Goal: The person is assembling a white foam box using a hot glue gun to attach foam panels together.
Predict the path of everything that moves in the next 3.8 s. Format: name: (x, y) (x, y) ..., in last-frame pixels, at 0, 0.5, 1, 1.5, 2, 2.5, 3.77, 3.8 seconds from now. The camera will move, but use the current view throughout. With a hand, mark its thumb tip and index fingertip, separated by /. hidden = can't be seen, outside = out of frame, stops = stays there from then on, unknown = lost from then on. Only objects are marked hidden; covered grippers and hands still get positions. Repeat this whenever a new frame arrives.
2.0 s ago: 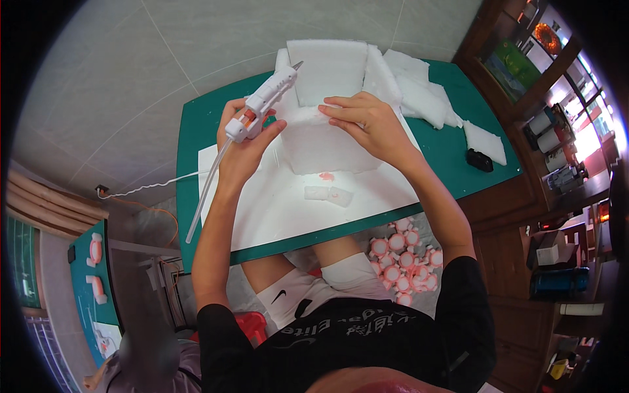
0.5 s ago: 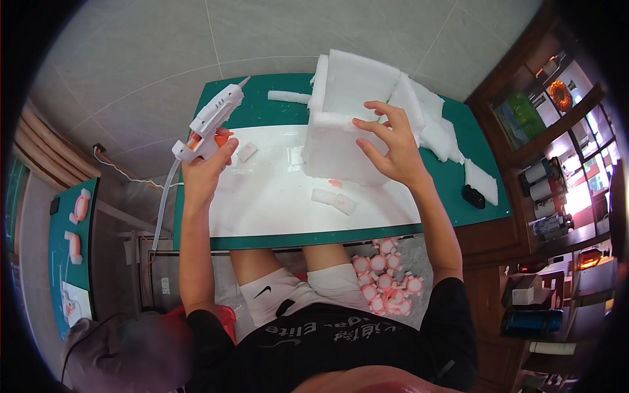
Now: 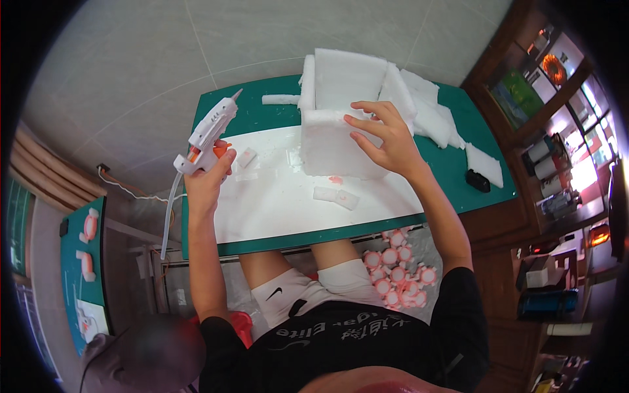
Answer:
white hot glue gun: (210, 131) (206, 132) (210, 132) (212, 145) (223, 156) (225, 160) (299, 104) (299, 99)
small flat foam piece: (347, 199) (347, 199) (347, 199) (350, 205) (367, 190) hidden (371, 198) (371, 198)
small rectangular foam piece: (324, 195) (324, 195) (324, 195) (324, 195) (324, 195) (324, 195) (405, 131) (406, 129)
left hand: (232, 152)/(222, 141) (227, 156)/(217, 144) (230, 154)/(220, 145) (229, 169)/(221, 158) (235, 179)/(228, 164) (236, 183)/(230, 171) (297, 124)/(290, 120) (298, 120)/(290, 116)
right hand: (358, 135)/(346, 121) (342, 136)/(330, 112) (338, 144)/(328, 117) (350, 212)/(349, 193) (371, 202)/(370, 183) (363, 194)/(366, 183) (408, 147)/(411, 130) (409, 144)/(411, 128)

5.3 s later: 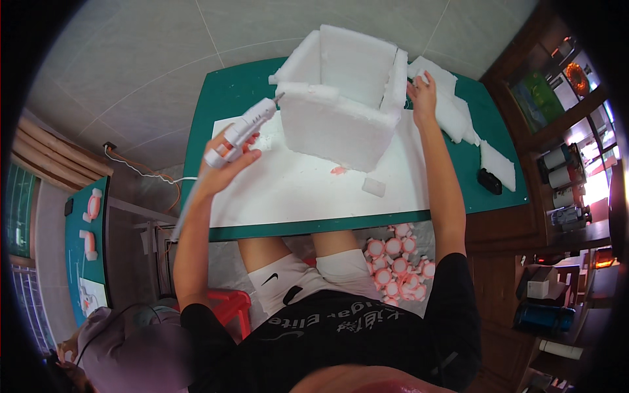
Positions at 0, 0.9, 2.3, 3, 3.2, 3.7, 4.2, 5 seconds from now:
white hot glue gun: (244, 129) (211, 167) (239, 170) (249, 173) (234, 179) (222, 181) (226, 184) (228, 186)
white foam box: (342, 98) (345, 118) (340, 130) stops
small rectangular foam piece: (423, 78) (431, 110) (423, 132) (451, 116) (373, 95) (309, 119) (303, 120) (300, 123)
left hand: (257, 154)/(252, 139) (231, 179)/(228, 162) (247, 190)/(247, 173) (257, 197)/(254, 183) (246, 203)/(247, 184) (234, 200)/(232, 184) (237, 204)/(237, 189) (239, 206)/(239, 185)
right hand: (415, 77)/(421, 71) (422, 110)/(429, 98) (417, 133)/(421, 122) (445, 131)/(467, 99) (372, 121)/(370, 75) (317, 145)/(312, 106) (311, 146)/(310, 108) (320, 130)/(295, 110)

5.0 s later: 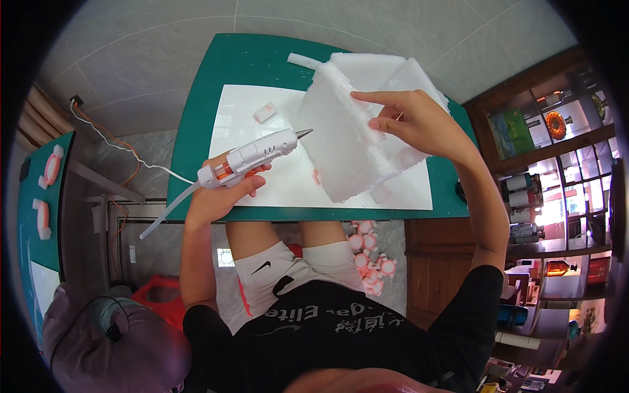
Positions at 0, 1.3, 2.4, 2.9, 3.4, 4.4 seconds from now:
white hot glue gun: (251, 157) (245, 161) (238, 162) (194, 157) (192, 166) (192, 174)
small rectangular foam piece: (364, 111) (367, 116) (384, 120) stops
small pink-stained foam block: (264, 113) (264, 113) (264, 113) (264, 113) (264, 113) (293, 164)
left hand: (261, 182)/(263, 158) (258, 182)/(260, 159) (249, 188)/(250, 162) (213, 177)/(211, 165) (207, 186)/(206, 175) (211, 193)/(208, 181)
right hand: (376, 123)/(355, 96) (372, 125)/(357, 99) (404, 103)/(398, 64) (372, 186)/(427, 139) (357, 187)/(377, 165) (294, 175)/(296, 151)

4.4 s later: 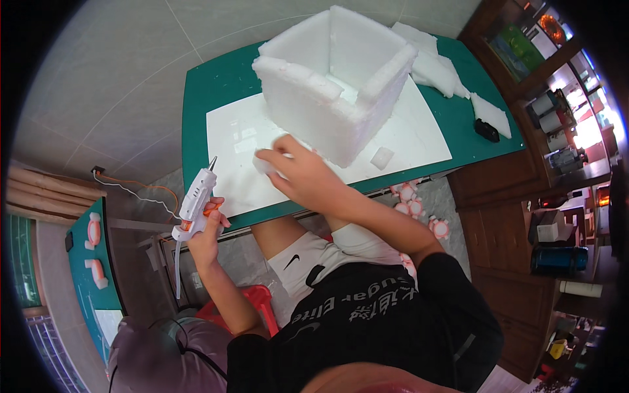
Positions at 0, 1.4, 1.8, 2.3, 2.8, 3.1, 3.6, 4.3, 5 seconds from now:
white hot glue gun: (197, 199) (221, 188) (223, 188) (226, 186) (225, 187) (214, 181) (224, 178) (231, 182) (238, 187)
small flat foam piece: (382, 157) (382, 157) (382, 157) (382, 157) (382, 157) (382, 157) (381, 162) (402, 145) (360, 109)
small pink-stained foam block: (264, 163) (360, 102) (365, 101) (358, 101) (405, 117) (441, 113) (447, 111) stops
left hand: (217, 209)/(212, 200) (238, 202)/(234, 192) (240, 201)/(236, 191) (244, 200)/(240, 189) (242, 202)/(239, 192) (232, 195)/(230, 188) (236, 190)/(231, 184) (243, 194)/(239, 187) (252, 199)/(248, 191)
right hand: (277, 171)/(268, 150) (355, 116)/(375, 102) (357, 114)/(379, 103) (354, 116)/(365, 101) (402, 127)/(421, 115) (439, 121)/(449, 112) (385, 167)/(381, 150) (404, 150)/(407, 127) (352, 124)/(364, 104)

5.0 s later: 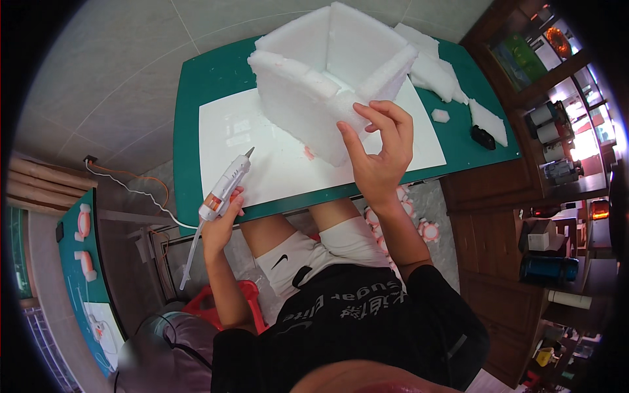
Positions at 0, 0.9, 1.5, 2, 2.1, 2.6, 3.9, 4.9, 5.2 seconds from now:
white hot glue gun: (226, 186) (236, 181) (244, 152) (235, 160) (235, 160) (233, 159) (238, 148) stops
white foam box: (329, 82) (329, 82) (335, 78) (370, 76) (371, 76) (387, 82) (396, 93) stops
small flat foam piece: (352, 112) (428, 122) (440, 136) stops
long white foam strip: hidden (258, 63) (258, 63) (258, 63) (258, 63) (258, 63) (273, 35) (353, 202) (359, 232)
left hand: (240, 198)/(236, 190) (247, 192)/(238, 188) (240, 171)/(232, 159) (226, 181)/(225, 165) (226, 180)/(224, 166) (231, 176)/(222, 166) (257, 57)/(257, 40) (319, 210)/(331, 191) (342, 231)/(346, 223)
right hand: (343, 126)/(356, 107) (416, 135)/(430, 127) (336, 146)/(387, 110) (417, 130)/(431, 120) (418, 129)/(429, 120) (437, 133)/(443, 126) (432, 144)/(440, 137) (343, 207)/(340, 183) (353, 235)/(357, 222)

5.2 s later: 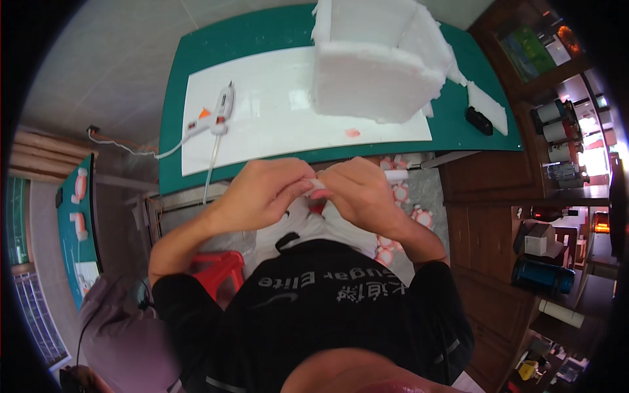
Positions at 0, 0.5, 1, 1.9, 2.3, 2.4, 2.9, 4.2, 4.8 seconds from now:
long white foam strip: (316, 184) (406, 200) (415, 205) (357, 265) (447, 161) (454, 159) (433, 212) (389, 90) outside
left hand: (304, 186)/(309, 178) (323, 242)/(320, 239) (334, 258)/(333, 248) (350, 273)/(343, 268) (345, 210)/(353, 205) (347, 200)/(354, 194) (342, 263)/(334, 253) (333, 144)/(342, 99) (300, 7)/outside
right hand: (319, 194)/(322, 179) (348, 250)/(355, 237) (356, 259)/(362, 249) (369, 274)/(376, 264) (374, 194)/(370, 178) (380, 186)/(375, 163) (360, 260)/(370, 251) (410, 97)/(406, 62) (448, 94)/(473, 81)

